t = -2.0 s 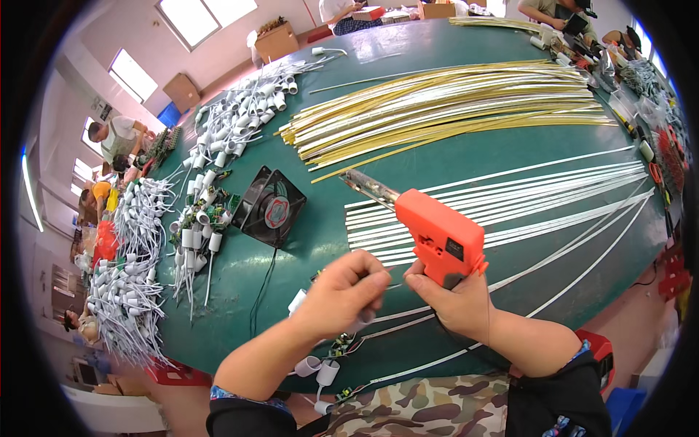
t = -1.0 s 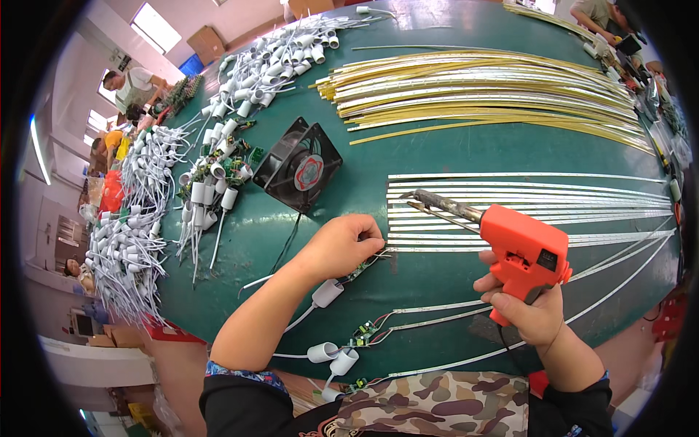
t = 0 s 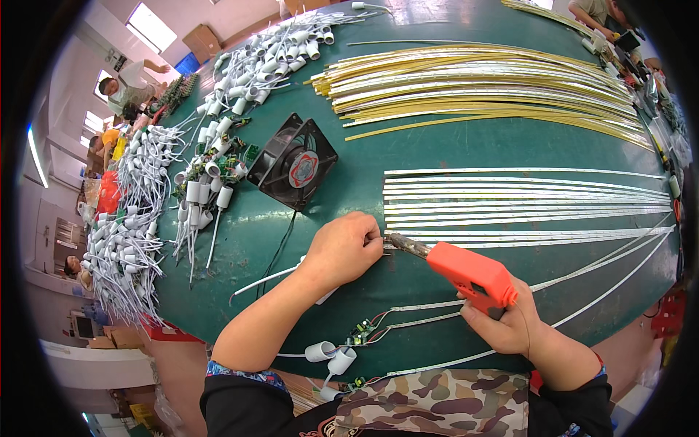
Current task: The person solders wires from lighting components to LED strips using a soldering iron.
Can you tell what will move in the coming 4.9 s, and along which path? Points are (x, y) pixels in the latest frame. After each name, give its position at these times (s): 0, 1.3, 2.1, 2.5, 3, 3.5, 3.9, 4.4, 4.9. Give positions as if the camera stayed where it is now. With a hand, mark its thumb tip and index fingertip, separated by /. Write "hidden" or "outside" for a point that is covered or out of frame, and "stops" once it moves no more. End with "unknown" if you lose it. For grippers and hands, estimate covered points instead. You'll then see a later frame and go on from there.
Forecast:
orange soldering gun: (467, 271) (486, 259) (491, 256) (491, 256) (487, 257) (474, 262) (465, 267) (479, 261) (478, 261)
left hand: (377, 242)/(369, 240) (375, 241)/(368, 240) (371, 244)/(370, 236) (368, 257)/(369, 249) (368, 245)/(375, 237) stops
right hand: (465, 314)/(466, 274) (479, 306)/(480, 271) (483, 304)/(486, 262) (483, 303)/(486, 264) (480, 302)/(483, 262) (470, 309)/(473, 266) (464, 310)/(465, 268) (473, 306)/(475, 266) (473, 309)/(476, 263)

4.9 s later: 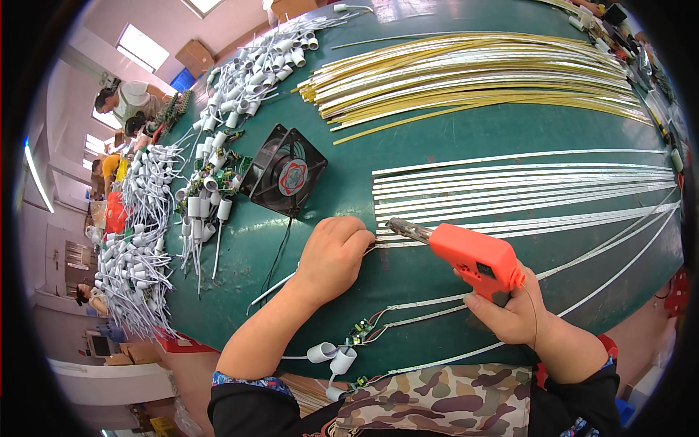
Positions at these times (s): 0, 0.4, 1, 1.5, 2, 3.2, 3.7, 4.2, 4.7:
orange soldering gun: (471, 255) (464, 261) (467, 262) (483, 250) (501, 237) (518, 230) (474, 277) (467, 280) (515, 240)
white cap with driver board and wires: hidden hidden hidden hidden hidden (294, 305) (433, 335) (433, 334) (429, 346)
left hand: (364, 247)/(370, 241) (363, 248)/(374, 241) (364, 250)/(374, 242) (366, 251)/(374, 243) (221, 205)/(215, 191) (260, 272)/(270, 232) (444, 248)/(463, 253) (462, 254)/(472, 259) (448, 276)/(470, 272)
right hand: (469, 304)/(469, 257) (466, 305)/(465, 260) (467, 307)/(467, 265) (481, 291)/(474, 256) (495, 283)/(492, 243) (501, 286)/(493, 247) (452, 302)/(518, 224) (455, 303)/(482, 231) (473, 292)/(470, 271)

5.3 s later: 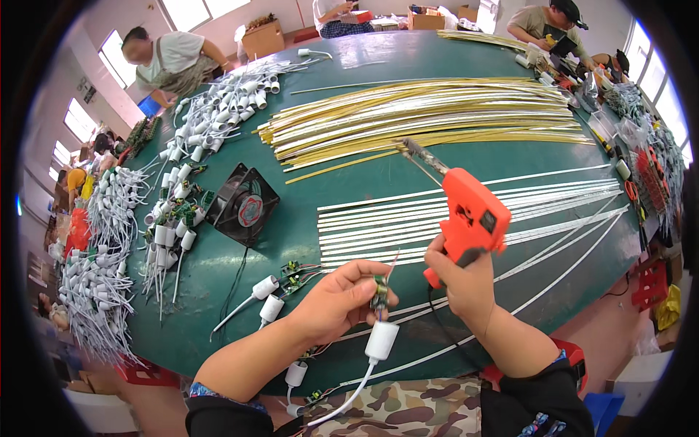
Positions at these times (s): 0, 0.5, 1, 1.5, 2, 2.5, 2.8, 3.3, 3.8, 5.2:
orange soldering gun: (472, 210) (408, 272) (438, 234) (443, 221) (459, 221) (447, 234) (444, 234) (440, 239) (425, 243) (400, 275)
white cap with driver board and wires: (265, 287) (265, 287) (265, 287) (265, 287) (265, 287) (265, 287) (286, 317) (281, 332) stops
white cap with driver board and wires: (271, 309) (271, 309) (271, 309) (271, 309) (271, 309) (271, 309) (299, 329) (299, 338) stops
white cap with driver board and wires: (381, 339) (389, 325) (376, 331) (376, 305) (210, 290) hidden hidden hidden hidden hidden
white LED strip: (511, 236) (511, 236) (511, 236) (511, 236) (511, 236) (511, 236) (491, 237) (463, 248) stops
white LED strip: (511, 241) (511, 241) (511, 241) (511, 241) (511, 241) (511, 241) (491, 241) (464, 252) stops
left hand: (372, 283)/(388, 270) (381, 271)/(381, 272) (399, 295)/(394, 290) (374, 273)/(372, 271) (228, 240)/(227, 232) (304, 249)/(301, 248) (315, 278)/(313, 276) (315, 261)/(312, 262) (318, 261)/(313, 266) (319, 265)/(310, 265)
right hand: (424, 262)/(431, 249) (394, 303)/(424, 238) (410, 280)/(429, 237) (415, 264)/(434, 235) (427, 265)/(435, 243) (419, 279)/(424, 252) (419, 280)/(422, 254) (417, 284)/(417, 256) (416, 286)/(410, 252) (402, 312)/(398, 277)

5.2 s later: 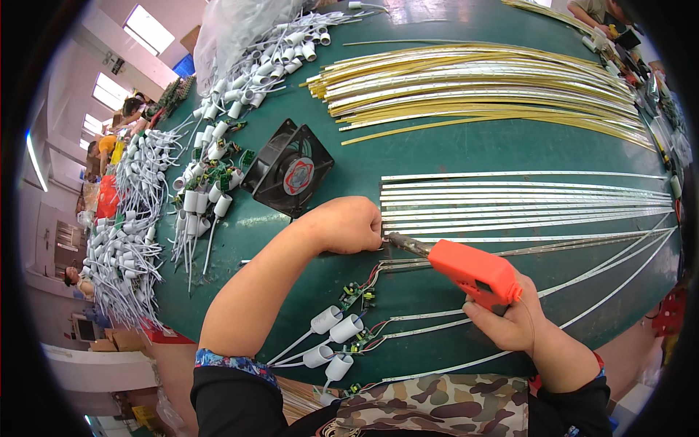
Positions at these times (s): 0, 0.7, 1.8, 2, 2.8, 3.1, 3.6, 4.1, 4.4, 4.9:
orange soldering gun: (471, 270) (482, 261) (481, 258) (482, 258) (468, 264) (468, 265) (483, 256) stops
left hand: (376, 244)/(365, 243) (374, 245)/(364, 243) (366, 252)/(369, 243) (367, 248)/(364, 241) (374, 240)/(368, 237) (373, 242)/(369, 237) (373, 241)/(370, 237) (370, 242)/(369, 237) (352, 248)/(372, 236) (366, 244)/(367, 237)
right hand: (467, 312)/(469, 271) (476, 307)/(477, 267) (477, 305)/(479, 259) (478, 306)/(479, 259) (467, 306)/(467, 268) (468, 305)/(469, 272) (478, 303)/(478, 263) (478, 303)/(481, 258) stops

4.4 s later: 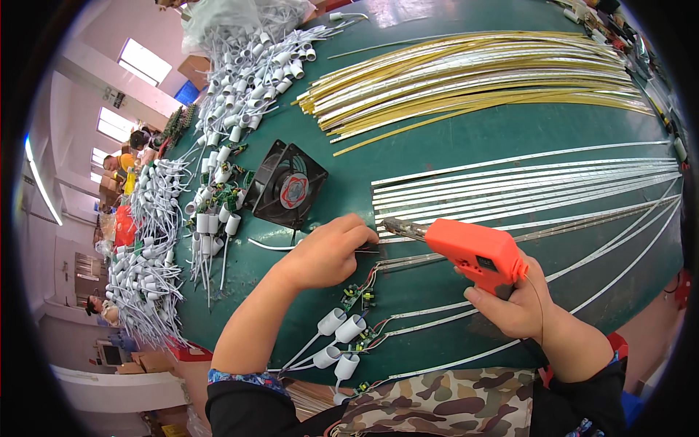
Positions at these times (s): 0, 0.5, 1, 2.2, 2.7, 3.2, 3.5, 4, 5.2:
left hand: (351, 253)/(368, 239) (364, 248)/(364, 241) (365, 249)/(370, 242) (366, 249)/(371, 243) (354, 251)/(365, 238) (354, 250)/(367, 242) (358, 254)/(366, 244) (365, 252)/(367, 240) (365, 251)/(373, 244)

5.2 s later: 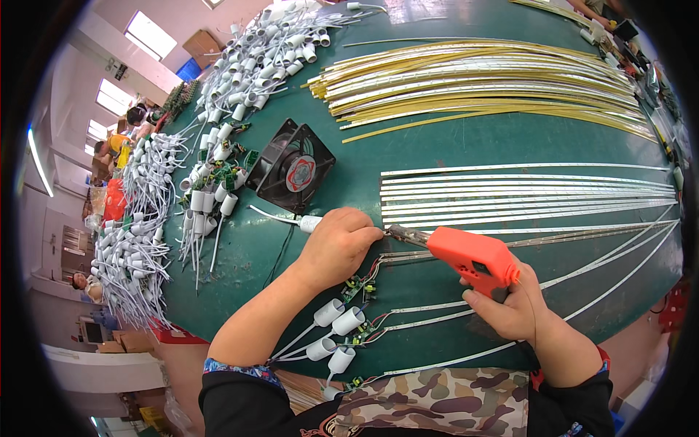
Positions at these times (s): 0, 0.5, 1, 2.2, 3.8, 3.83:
orange soldering gun: (467, 257) (483, 248) (466, 258) (494, 242) (513, 230) (515, 229)
white LED strip: (537, 240) (537, 240) (537, 240) (537, 240) (478, 266) (478, 272)
white LED strip: (537, 245) (537, 245) (537, 245) (537, 245) (479, 271) (478, 276)
white LED strip: (533, 231) (533, 231) (533, 231) (533, 231) (479, 267) (478, 272)
left hand: (368, 243)/(376, 236) (369, 241)/(378, 236) (367, 241)/(377, 235) (367, 239)/(378, 234) (403, 286)/(404, 260) (406, 288)/(406, 264)
right hand: (468, 299)/(468, 258) (478, 293)/(479, 255) (466, 299)/(468, 255) (485, 288)/(489, 249) (503, 282)/(507, 231) (506, 281)/(510, 226)

